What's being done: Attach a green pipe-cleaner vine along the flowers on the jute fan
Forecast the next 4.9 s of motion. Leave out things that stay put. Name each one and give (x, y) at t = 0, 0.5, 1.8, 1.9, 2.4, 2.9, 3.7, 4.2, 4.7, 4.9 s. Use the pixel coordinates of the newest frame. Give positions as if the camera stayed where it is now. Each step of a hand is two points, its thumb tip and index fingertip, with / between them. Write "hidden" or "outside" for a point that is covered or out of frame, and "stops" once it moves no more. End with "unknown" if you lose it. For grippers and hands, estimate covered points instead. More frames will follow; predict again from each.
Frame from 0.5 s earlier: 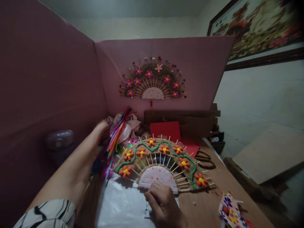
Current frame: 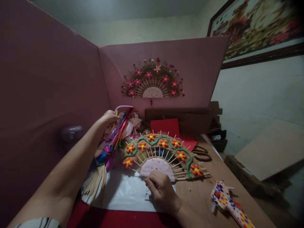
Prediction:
pink pipe cleaner: hidden hidden (151, 165) (151, 167) (145, 170) (144, 172) (146, 167) (145, 171) (147, 166) (147, 166)
left hand: (123, 119)/(118, 121) (119, 128)/(113, 135) (149, 147)/(157, 156) (149, 151)/(153, 157) (142, 155)/(139, 161) (141, 155)/(137, 160) (142, 155)/(143, 154) (142, 154)/(144, 154) (139, 152)/(139, 152) (139, 151)/(138, 154)
right hand: (146, 179)/(150, 188) (147, 179)/(152, 189) (153, 170)/(155, 181) (154, 169)/(156, 180) (148, 181)/(153, 183) (147, 184)/(153, 185) (151, 180)/(155, 180) (149, 182)/(153, 182) (155, 176)/(156, 180) (155, 178)/(157, 181)

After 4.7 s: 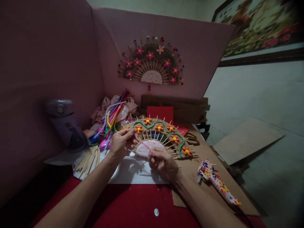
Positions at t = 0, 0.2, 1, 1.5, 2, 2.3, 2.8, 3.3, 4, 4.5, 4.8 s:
pink pipe cleaner: (144, 144) (144, 144) (152, 146) (151, 147) (151, 148) (154, 153) (162, 164) (149, 149) stops
left hand: (136, 130)/(136, 132) (137, 130)/(135, 133) (153, 146)/(153, 147) (146, 147)/(147, 150) (150, 148)/(153, 150) (153, 145)/(152, 147) (154, 148)/(152, 150) (145, 148)/(146, 151) (146, 146)/(147, 151) (148, 147)/(149, 150) (149, 147)/(148, 149)

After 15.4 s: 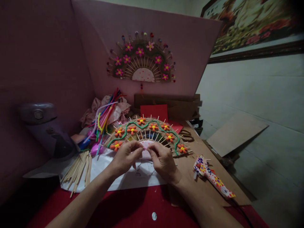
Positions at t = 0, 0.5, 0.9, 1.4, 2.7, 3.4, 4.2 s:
left hand: (145, 149)/(144, 151) (145, 147)/(141, 152) (147, 152)/(145, 155) (146, 149)/(144, 153) (142, 154)/(145, 156) (146, 147)/(141, 152) (148, 153)/(143, 156)
right hand: (150, 149)/(147, 152) (147, 155)/(145, 159) (150, 152)/(148, 156) (146, 152)/(144, 157) (148, 154)/(150, 160) (147, 150)/(146, 155) (147, 151)/(147, 156)

